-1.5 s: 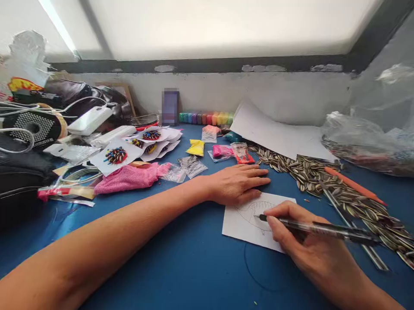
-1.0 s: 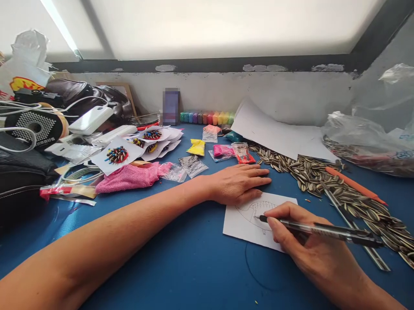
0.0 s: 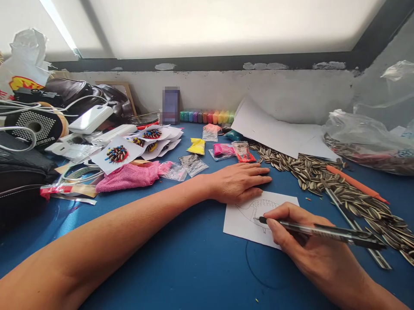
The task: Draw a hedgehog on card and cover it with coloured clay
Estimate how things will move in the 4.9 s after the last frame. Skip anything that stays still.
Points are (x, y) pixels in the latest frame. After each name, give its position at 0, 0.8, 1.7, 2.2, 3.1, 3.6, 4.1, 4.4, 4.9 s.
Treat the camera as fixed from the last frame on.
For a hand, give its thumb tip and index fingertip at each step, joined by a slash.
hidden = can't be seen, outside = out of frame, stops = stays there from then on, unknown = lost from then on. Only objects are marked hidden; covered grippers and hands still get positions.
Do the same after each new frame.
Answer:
black and clear pen: (318, 231) (330, 221) (320, 222) (320, 223) (331, 221) (325, 220) (325, 222) (333, 220) (327, 220)
right hand: (266, 219)/(265, 227) (278, 207)/(278, 216) (271, 210)/(270, 217) (272, 212)/(270, 217) (280, 207)/(279, 216) (277, 207)/(276, 215) (276, 210)/(274, 217) (283, 207)/(281, 217) (279, 206)/(278, 215)

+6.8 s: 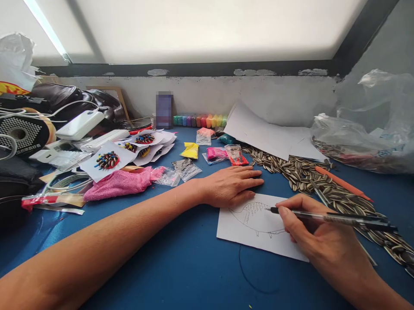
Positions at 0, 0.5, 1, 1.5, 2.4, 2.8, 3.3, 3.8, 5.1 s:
black and clear pen: (331, 219) (325, 218) (324, 220) (321, 224) (318, 227) (316, 226) (334, 224) (322, 223) (322, 226)
right hand: (280, 206)/(279, 216) (277, 208)/(276, 215) (278, 209)/(279, 219) (275, 213)/(272, 221) (270, 213)/(269, 221) (272, 215)/(271, 222) (281, 209)/(281, 220) (277, 210)/(276, 220) (277, 214)/(277, 225)

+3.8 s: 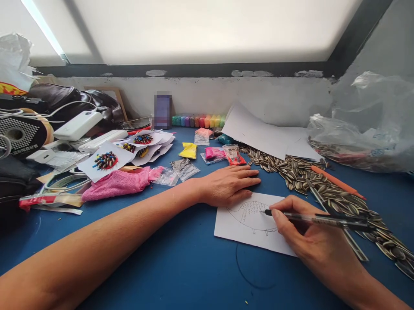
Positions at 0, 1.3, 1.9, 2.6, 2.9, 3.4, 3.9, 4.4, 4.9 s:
black and clear pen: (316, 220) (315, 223) (325, 217) (322, 218) (320, 220) (322, 220) (321, 220) (330, 218) (325, 216)
right hand: (273, 208)/(272, 218) (272, 211)/(273, 223) (279, 206)/(280, 218) (277, 207)/(278, 217) (277, 209)/(277, 219) (278, 210)/(279, 221) (277, 210)/(277, 222) (282, 208)/(282, 219) (280, 206)/(281, 214)

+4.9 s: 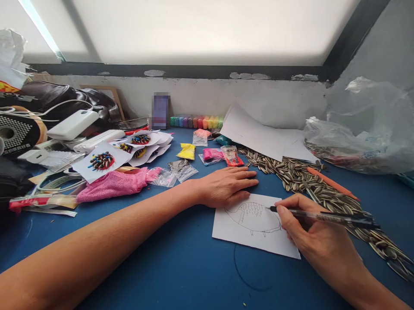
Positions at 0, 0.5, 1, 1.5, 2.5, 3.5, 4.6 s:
black and clear pen: (322, 217) (321, 216) (321, 217) (322, 218) (324, 222) (333, 218) (326, 222)

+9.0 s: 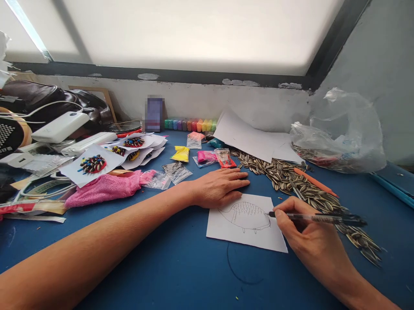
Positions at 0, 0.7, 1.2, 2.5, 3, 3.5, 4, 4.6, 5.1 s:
black and clear pen: (315, 218) (308, 221) (308, 222) (317, 217) (315, 218) (320, 215) (317, 214) (330, 214) (302, 222)
right hand: (276, 209)/(277, 222) (269, 211)/(270, 220) (270, 212)/(272, 224) (276, 208)/(279, 222) (276, 210)/(279, 225) (278, 208)/(280, 222) (278, 208)/(281, 224) (284, 205)/(285, 219) (261, 211)/(259, 217)

